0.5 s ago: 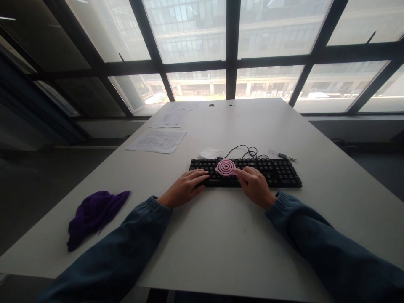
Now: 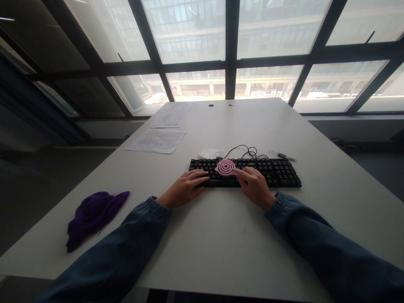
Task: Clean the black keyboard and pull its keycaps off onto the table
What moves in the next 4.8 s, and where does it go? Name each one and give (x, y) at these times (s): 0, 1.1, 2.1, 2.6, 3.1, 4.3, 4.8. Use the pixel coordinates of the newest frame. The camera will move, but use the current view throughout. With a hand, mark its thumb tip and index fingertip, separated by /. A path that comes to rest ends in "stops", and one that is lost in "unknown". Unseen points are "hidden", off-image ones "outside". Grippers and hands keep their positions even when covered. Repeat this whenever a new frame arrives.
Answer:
pink spiral brush: (226, 167) (218, 163) (225, 169) (229, 170) (229, 172) (231, 172) (233, 178)
left hand: (203, 187)/(211, 179) (224, 180)/(225, 175) (218, 180)/(221, 175) (218, 180)/(224, 172) (219, 182)/(225, 173) (220, 181)/(226, 173) (217, 182)/(227, 177)
right hand: (238, 175)/(232, 171) (221, 194)/(220, 184) (249, 183)/(244, 185) (248, 182)/(242, 176) (251, 182)/(244, 177) stops

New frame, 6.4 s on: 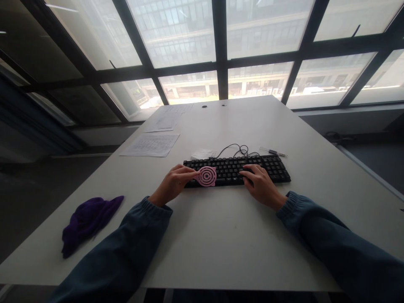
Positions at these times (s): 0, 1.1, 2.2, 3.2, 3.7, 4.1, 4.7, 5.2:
pink spiral brush: (206, 176) (210, 172) (219, 166) (225, 166) (225, 165) (220, 160) (228, 169) (227, 169)
left hand: (193, 178)/(201, 174) (197, 176)/(203, 171) (206, 170)/(212, 165) (213, 169)/(220, 165) (213, 169)/(220, 164) (209, 166)/(216, 159) (215, 173)/(221, 168) (214, 173)/(221, 168)

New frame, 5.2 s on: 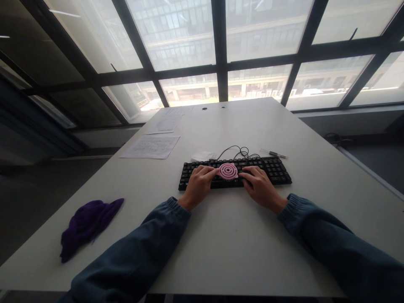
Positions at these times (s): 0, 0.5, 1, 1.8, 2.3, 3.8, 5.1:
pink spiral brush: (228, 171) (220, 163) (230, 172) (228, 172) (227, 172) (227, 174) (230, 175)
left hand: (214, 175)/(221, 169) (208, 170)/(214, 163) (216, 175)/(223, 170) (212, 174)/(221, 170) (212, 176)/(220, 170) (213, 177)/(222, 173) (215, 178)/(223, 173)

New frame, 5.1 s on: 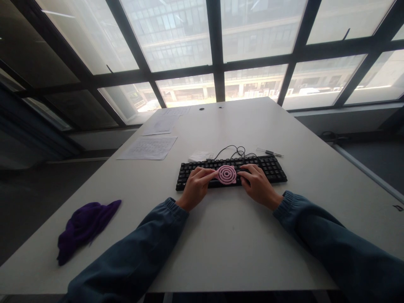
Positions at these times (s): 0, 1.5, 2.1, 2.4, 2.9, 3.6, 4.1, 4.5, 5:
pink spiral brush: (227, 174) (230, 164) (225, 159) (239, 159) (236, 162) (239, 155) (239, 165) (243, 168) (239, 171)
left hand: (212, 178)/(220, 173) (218, 174)/(220, 174) (231, 194)/(241, 183) (222, 182)/(227, 176) (220, 183)/(227, 178) stops
right hand: (242, 178)/(237, 175) (228, 188)/(220, 172) (237, 176)/(231, 169) (249, 170)/(244, 160) (247, 170)/(242, 164) (248, 162)/(244, 156) (252, 172)/(245, 166) (258, 174)/(250, 168) (253, 176)/(245, 172)

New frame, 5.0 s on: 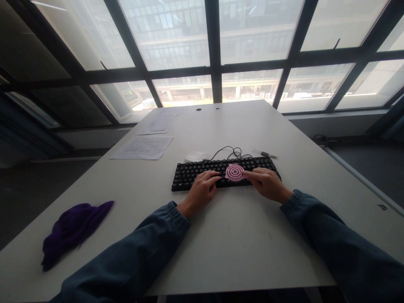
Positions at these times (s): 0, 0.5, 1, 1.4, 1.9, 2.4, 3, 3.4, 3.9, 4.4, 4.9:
pink spiral brush: (235, 173) (233, 174) (236, 172) (242, 171) (241, 165) (244, 168) (241, 168) (241, 165) (242, 162) stops
right hand: (249, 178)/(241, 173) (247, 179)/(239, 173) (250, 178)/(242, 173) (255, 174)/(249, 171) (254, 172)/(249, 167) (258, 173)/(252, 169) (255, 173)/(249, 169) (255, 171)/(250, 167) (255, 170)/(249, 163) stops

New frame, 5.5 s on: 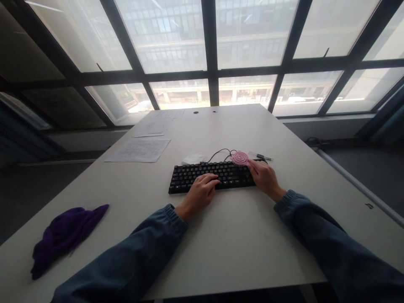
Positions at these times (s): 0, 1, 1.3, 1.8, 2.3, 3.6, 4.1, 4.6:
right hand: (249, 166)/(246, 161) (243, 165)/(241, 161) (243, 165)/(241, 161) (240, 164)/(239, 162) (244, 165)/(243, 162) (246, 165)/(245, 161) (254, 169)/(252, 164) (254, 166)/(251, 161)

